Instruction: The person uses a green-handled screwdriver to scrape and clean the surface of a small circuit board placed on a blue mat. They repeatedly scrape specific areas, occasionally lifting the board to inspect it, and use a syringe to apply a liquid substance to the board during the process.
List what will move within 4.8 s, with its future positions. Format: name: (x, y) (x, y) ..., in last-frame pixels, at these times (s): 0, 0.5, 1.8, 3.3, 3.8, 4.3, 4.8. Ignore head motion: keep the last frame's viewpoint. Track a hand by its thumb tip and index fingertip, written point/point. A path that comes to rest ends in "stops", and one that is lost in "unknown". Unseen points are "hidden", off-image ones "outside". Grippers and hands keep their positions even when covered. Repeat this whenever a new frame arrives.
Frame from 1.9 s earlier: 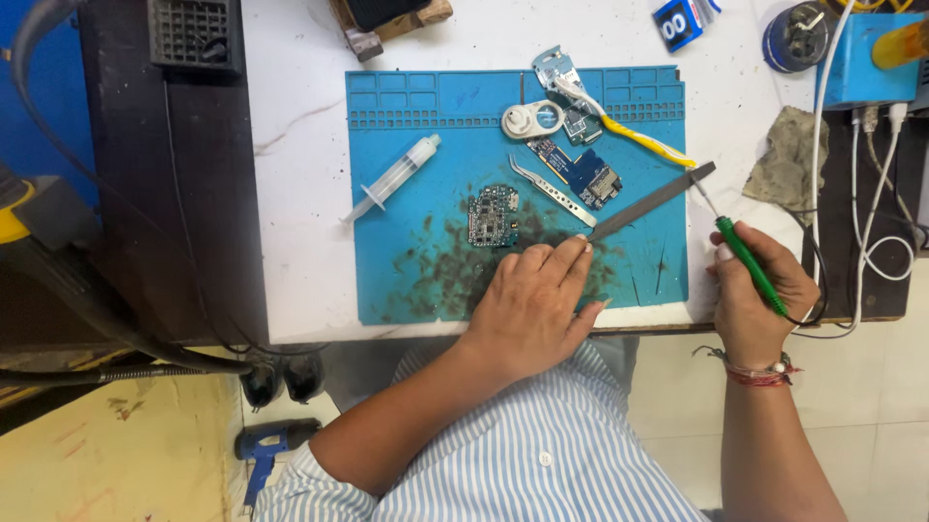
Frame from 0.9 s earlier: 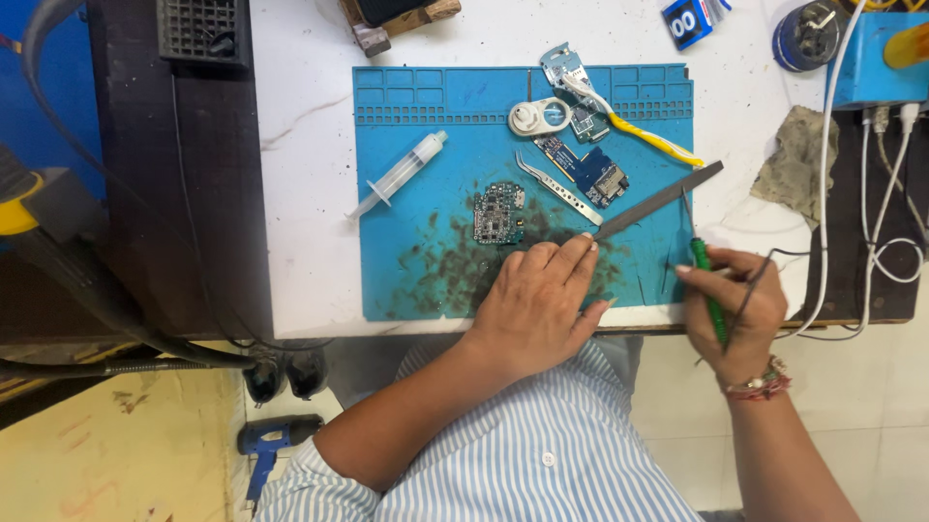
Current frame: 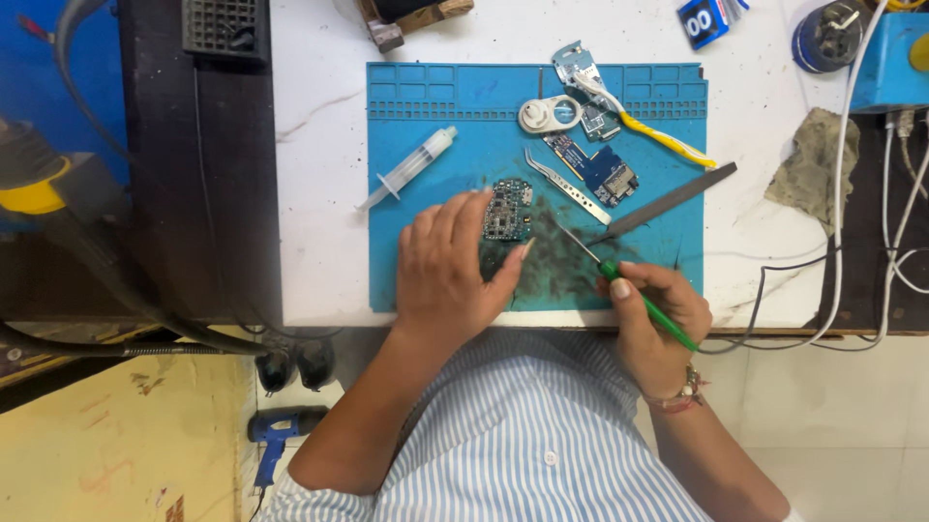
green-handled soldering iron: (630, 290) (606, 287) (588, 292) (584, 293) (584, 294) (583, 291) (597, 287)
left hand: (519, 252)/(485, 192) (507, 272)/(493, 201) (503, 260)/(488, 200) stops
right hand: (620, 284)/(624, 268) (586, 281)/(596, 269) (568, 284)/(578, 275) (565, 283)/(572, 276) (564, 284)/(574, 277) (566, 284)/(574, 277) (581, 277)/(592, 271)

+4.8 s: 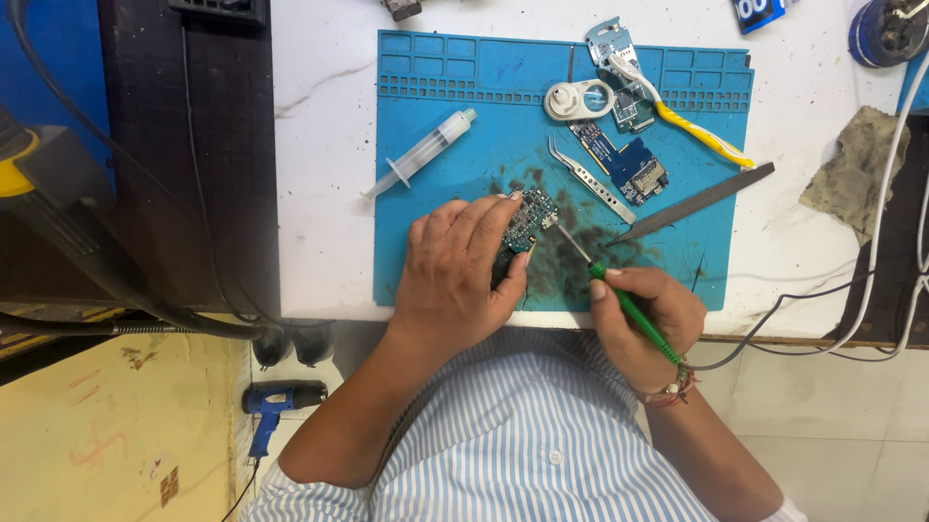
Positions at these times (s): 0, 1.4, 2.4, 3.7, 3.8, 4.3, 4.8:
green-handled soldering iron: (617, 291) (614, 282) (614, 281) (693, 315) (685, 313) (626, 289) (603, 303)
small dark green circuit board: (530, 218) (530, 216) (530, 217) (524, 200) stops
left hand: (521, 259)/(510, 195) (521, 258)/(512, 196) (523, 260)/(513, 198) (494, 262)/(526, 217) (492, 260)/(524, 220) (529, 255)/(522, 192) (527, 266)/(524, 236)
right hand: (600, 280)/(613, 274) (599, 272)/(609, 264) (598, 271)/(611, 263) (687, 302)/(692, 304) (675, 305)/(686, 296) (613, 281)/(622, 270) (586, 293)/(599, 286)

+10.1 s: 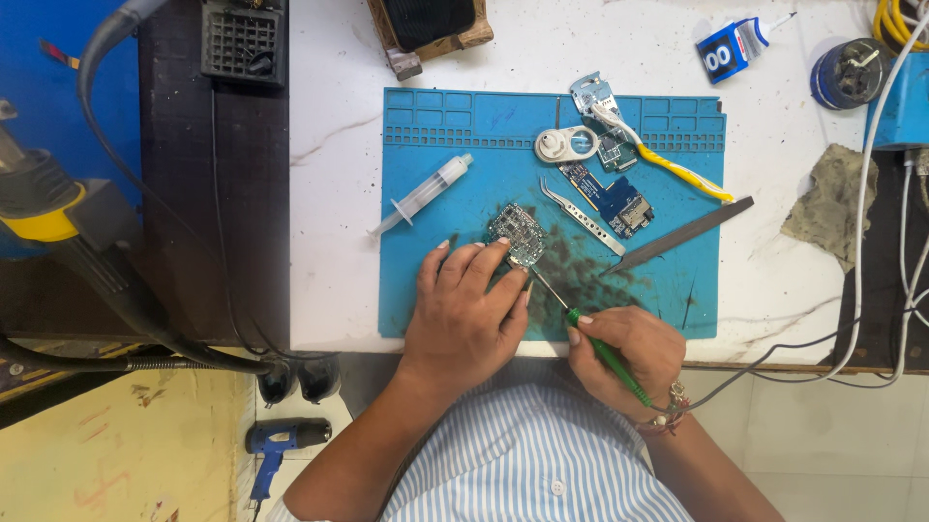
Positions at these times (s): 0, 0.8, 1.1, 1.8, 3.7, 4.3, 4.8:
plastic flux syringe: (425, 191) (425, 191) (425, 191) (425, 191) (425, 191) (438, 197) (456, 228)
curved metal tweezers: (581, 216) (581, 216) (581, 216) (581, 216) (581, 216) (585, 230) (626, 251)
left hand: (523, 299)/(518, 271) (524, 298)/(520, 272) (524, 298)/(520, 272) (524, 298)/(520, 272) (539, 287)/(506, 222) (447, 217)/(429, 189) (469, 238)/(462, 210)
right hand: (577, 326)/(587, 319) (577, 325)/(589, 317) (577, 325)/(589, 320) (576, 325)/(586, 321) outside (599, 249)/(610, 238) (612, 261)/(622, 250)

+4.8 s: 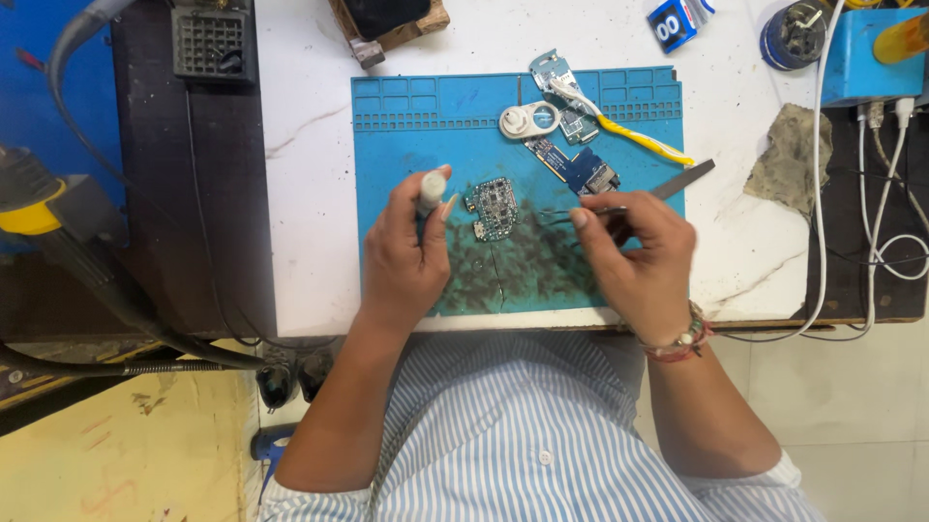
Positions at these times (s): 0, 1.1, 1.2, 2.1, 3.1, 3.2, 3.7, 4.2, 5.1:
plastic flux syringe: (430, 197) (455, 205) (455, 205) (431, 153) (409, 138) stops
curved metal tweezers: (595, 213) (565, 230) (567, 230) (588, 241) (549, 278) (549, 277) (546, 278) (546, 278) (570, 238)
left hand: (442, 205)/(433, 179) (457, 211)/(455, 184) (458, 210)/(456, 185) (424, 184)/(414, 143) (486, 263)/(489, 217) stops
right hand: (578, 219)/(588, 207) (540, 230)/(546, 209) (541, 228)/(548, 210) (569, 247)/(575, 223) (538, 280)/(541, 263) (538, 280)/(541, 263) (537, 280)/(539, 263) (538, 279)/(540, 264) (570, 261)/(576, 237)

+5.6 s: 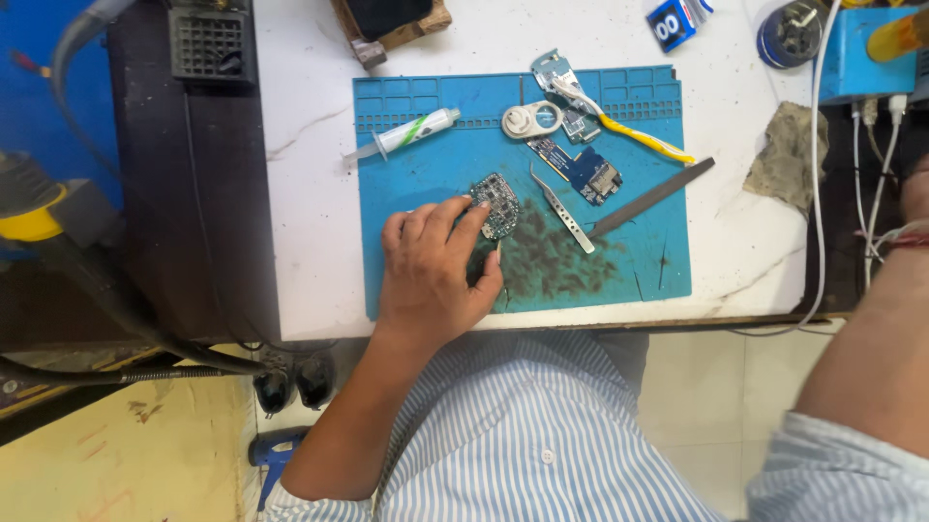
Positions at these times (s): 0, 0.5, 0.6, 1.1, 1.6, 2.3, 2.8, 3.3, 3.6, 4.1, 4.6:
green-handled soldering iron: hidden hidden (782, 296) (560, 307) stops
left hand: (493, 258)/(481, 208) (490, 260)/(483, 219) (492, 259)/(485, 229) (492, 256)/(485, 238) stops

